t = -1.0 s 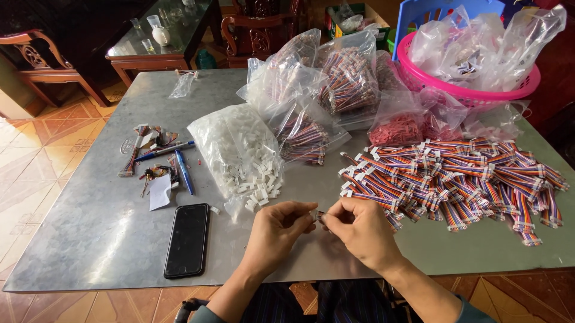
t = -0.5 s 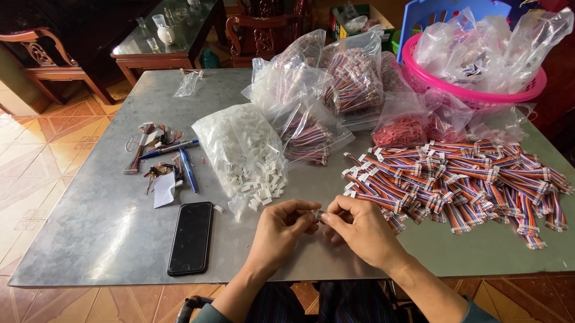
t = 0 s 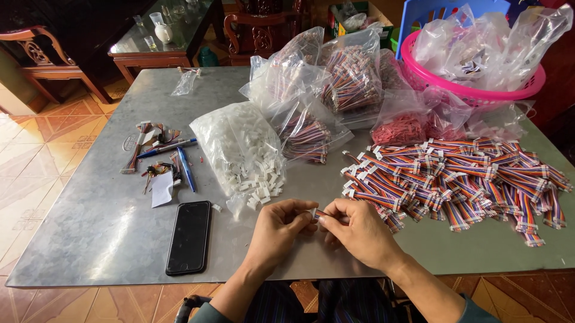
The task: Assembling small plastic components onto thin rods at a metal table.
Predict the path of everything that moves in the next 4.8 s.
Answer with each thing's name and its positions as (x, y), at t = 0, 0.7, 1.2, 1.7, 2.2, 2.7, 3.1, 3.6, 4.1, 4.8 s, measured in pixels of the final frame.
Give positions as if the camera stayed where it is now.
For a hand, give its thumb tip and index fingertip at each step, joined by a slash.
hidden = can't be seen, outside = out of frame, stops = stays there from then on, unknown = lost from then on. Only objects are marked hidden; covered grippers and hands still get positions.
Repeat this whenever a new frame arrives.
left hand: (310, 214)/(318, 207) (305, 201)/(312, 211) (311, 207)/(311, 219) (308, 204)/(309, 220) (313, 209)/(313, 223) (307, 204)/(307, 221) (309, 205)/(311, 220) (304, 201)/(303, 217) (308, 203)/(309, 217) (316, 208)/(317, 207)
right hand: (319, 219)/(323, 230) (319, 215)/(322, 225) (319, 217)/(322, 225) (315, 218)/(317, 222) (319, 213)/(319, 223) (313, 217)/(314, 224) (313, 213)/(314, 224) (314, 217)/(319, 225) (312, 214)/(314, 230) (341, 172)/(356, 167)

